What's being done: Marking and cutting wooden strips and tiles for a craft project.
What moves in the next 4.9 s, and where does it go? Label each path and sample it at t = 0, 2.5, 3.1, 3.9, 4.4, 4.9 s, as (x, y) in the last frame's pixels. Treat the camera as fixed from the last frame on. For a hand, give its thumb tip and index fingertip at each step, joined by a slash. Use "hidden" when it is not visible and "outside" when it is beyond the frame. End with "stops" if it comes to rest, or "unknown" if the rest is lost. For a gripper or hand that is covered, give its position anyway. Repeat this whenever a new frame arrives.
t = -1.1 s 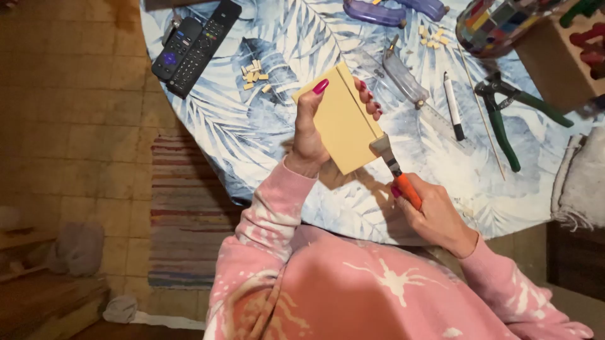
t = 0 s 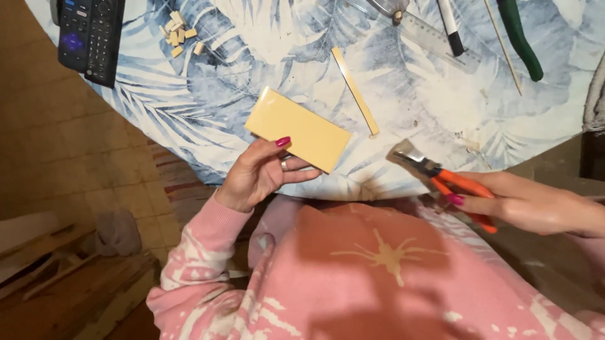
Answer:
yellow rectangular tile: (299, 129) (336, 142) (330, 139) (330, 134) (318, 134) (313, 139)
orange-handled pliers: (442, 178) hidden (554, 86) stops
grey cloth rag: (596, 99) (535, 89) (420, 112) (343, 110) (327, 103) (325, 109)
left hand: (278, 141)/(301, 128) (316, 159)/(332, 162) (311, 157)/(335, 161) (330, 204)/(327, 156) (324, 206)/(323, 156) (319, 200)/(323, 166)
right hand: (456, 205)/(441, 197) (550, 127)/(541, 92) (431, 115)/(420, 79) (354, 144)/(327, 122) (341, 136)/(314, 125) (337, 141)/(311, 127)

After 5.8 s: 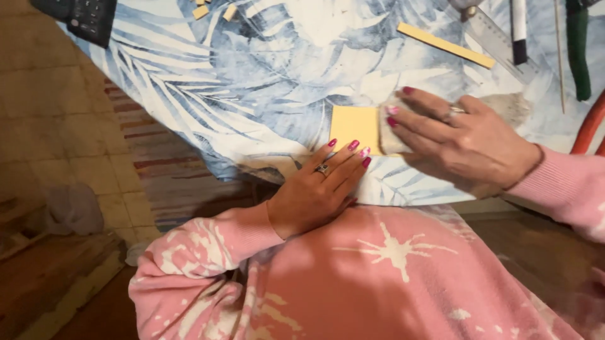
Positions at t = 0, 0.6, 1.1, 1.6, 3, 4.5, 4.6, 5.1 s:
yellow rectangular tile: (373, 130) (411, 133) (406, 142) (404, 145) (426, 135) stops
thin yellow strip: (445, 45) (445, 45) (445, 45) (445, 45) (472, 41) (504, 2) stops
grey cloth rag: (444, 121) outside hidden hidden outside stops
white marker with black end: (519, 26) (519, 26) (519, 26) (519, 26) (519, 26) (519, 26) (519, 26) outside
left hand: (351, 200)/(362, 160) (363, 176)/(381, 137) (361, 162)/(352, 106) (355, 154)/(338, 97) (399, 39)/(403, 17) outside outside outside
right hand: (412, 154)/(395, 123) outside/(603, 115) (534, 126)/(577, 96) (429, 150)/(464, 107) (518, 43)/(535, 28) outside (586, 21)/outside outside

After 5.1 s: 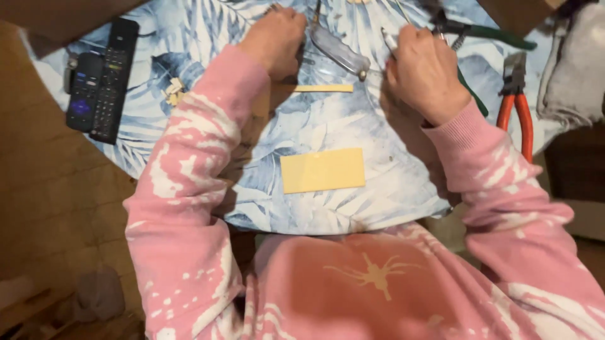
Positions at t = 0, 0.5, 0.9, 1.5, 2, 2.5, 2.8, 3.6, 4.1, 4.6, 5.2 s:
yellow rectangular tile: (322, 170) (322, 170) (322, 170) (308, 157) (308, 122) (316, 164) (322, 159) stops
white marker with black end: (390, 42) (403, 35) (459, 38) (480, 132) (440, 132) (459, 150) (436, 164) (420, 151) (420, 150) (423, 125) (372, 144)
clear plastic ruler: (364, 76) (362, 79) (353, 72) (448, 59) (388, 96) (409, 139) (403, 166) (392, 159) stops
left hand: (291, 56)/(295, 31) (291, 66)/(296, 44) (300, 43)/(307, 39) (313, 194)/(296, 126) (331, 137)/(279, 100) (321, 193)/(304, 166) (342, 216)/(355, 196) (365, 231)/(351, 180) (364, 234)/(353, 181) stops
right hand: (395, 58)/(404, 43) (404, 61)/(408, 42) (416, 63)/(450, 11) (452, 119)/(481, 114) (415, 131)/(438, 120) (436, 139)/(455, 137) (409, 163)/(427, 148) (390, 161)/(411, 140) (389, 157)/(411, 139) (418, 119)/(405, 102) (344, 152)/(346, 150)

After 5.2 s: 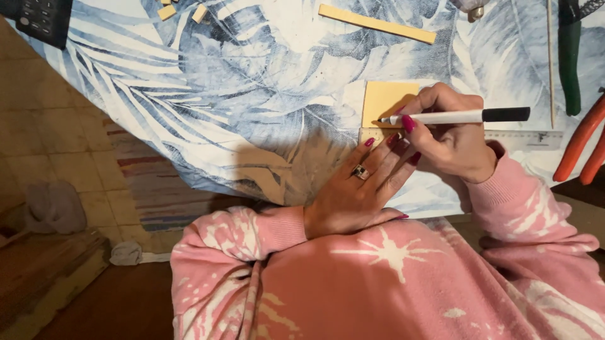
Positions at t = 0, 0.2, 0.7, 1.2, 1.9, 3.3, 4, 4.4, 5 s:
yellow rectangular tile: (386, 121) (386, 121) (386, 121) (386, 121) (386, 121) (355, 139) (370, 138) stops
white marker with black end: (454, 117) (444, 118) (437, 118) (434, 120) (525, 147) (534, 183) (474, 146) (470, 147) (466, 150)
clear plastic ruler: (460, 140) (461, 138) (464, 138) (463, 139) (458, 144) (463, 156) (381, 125) (380, 138) (377, 132)
left hand: (398, 218)/(410, 161) (399, 218)/(410, 162) (401, 218)/(412, 162) (397, 219)/(412, 162) (408, 217)/(413, 160) (315, 162)/(344, 92) (355, 189)/(373, 154) (364, 184)/(373, 151) (362, 184)/(369, 145)
right hand: (412, 118)/(413, 115) (409, 124)/(409, 122) (398, 124)/(398, 122) (398, 126)/(400, 125) (488, 150)/(494, 126) (504, 182)/(530, 173) (428, 160)/(461, 145) (437, 149)/(464, 143) (431, 147)/(461, 142)

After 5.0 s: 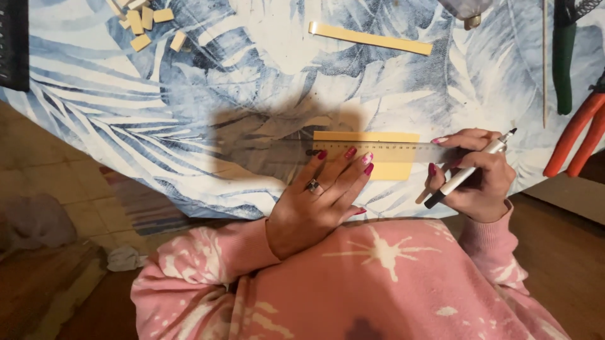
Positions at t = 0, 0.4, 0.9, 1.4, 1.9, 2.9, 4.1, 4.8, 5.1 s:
white marker with black end: (470, 169) (471, 171) (469, 171) (474, 170) (474, 171) (482, 170) (492, 173) (431, 163) (383, 155)
clear plastic ruler: (373, 152) (375, 155) (375, 155) (374, 154) (375, 153) (371, 161) (374, 157) (373, 165) (357, 165)
left hand: (361, 210)/(365, 169) (356, 213)/(363, 172) (356, 215)/(362, 173) (363, 211)/(366, 172) (363, 211)/(368, 169) (359, 233)/(373, 199) (357, 231)/(380, 196) (350, 222)/(383, 195) (349, 217)/(379, 191)
right hand: (431, 163)/(464, 161) (433, 167)/(464, 164) (434, 167)/(464, 162) (438, 162)/(468, 160) (438, 163)/(467, 161) (452, 156)/(447, 140) (452, 167)/(465, 155) (394, 151)/(394, 143) (350, 153)/(348, 145)

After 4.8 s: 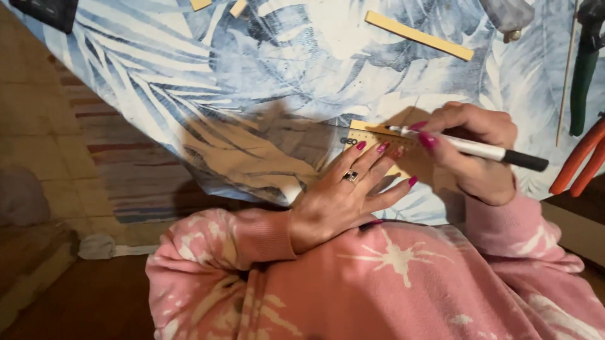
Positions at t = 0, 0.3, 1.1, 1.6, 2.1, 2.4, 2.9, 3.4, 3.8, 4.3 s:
yellow rectangular tile: (392, 151) (392, 151) (392, 151) (392, 151) (392, 151) (392, 151) (392, 151) (372, 149) (374, 149) (367, 152)
white marker with black end: (468, 146) (424, 134) (413, 131) (444, 135) (514, 149) (557, 166) (511, 187) (558, 208) (593, 220) (591, 210)
clear plastic ruler: (402, 149) (383, 147) (383, 144) (395, 144) (408, 141) (414, 149) (415, 167) (580, 139) (604, 165) (586, 161)
left hand: (371, 205)/(408, 179) (372, 199)/(408, 174) (370, 197)/(404, 172) (378, 197)/(404, 167) (374, 208)/(404, 170) (381, 217)/(406, 168) (351, 209)/(357, 192) (341, 191)/(336, 140) (351, 195)/(341, 152) (352, 192)/(336, 153)
right hand: (434, 131)/(431, 127) (389, 131)/(388, 123) (376, 127)/(374, 120) (409, 133)/(413, 131) (477, 146)/(473, 143) (535, 154)/(525, 136) (476, 192)/(500, 177) (529, 193)/(558, 189) (555, 210)/(593, 209) (545, 202)/(588, 198)

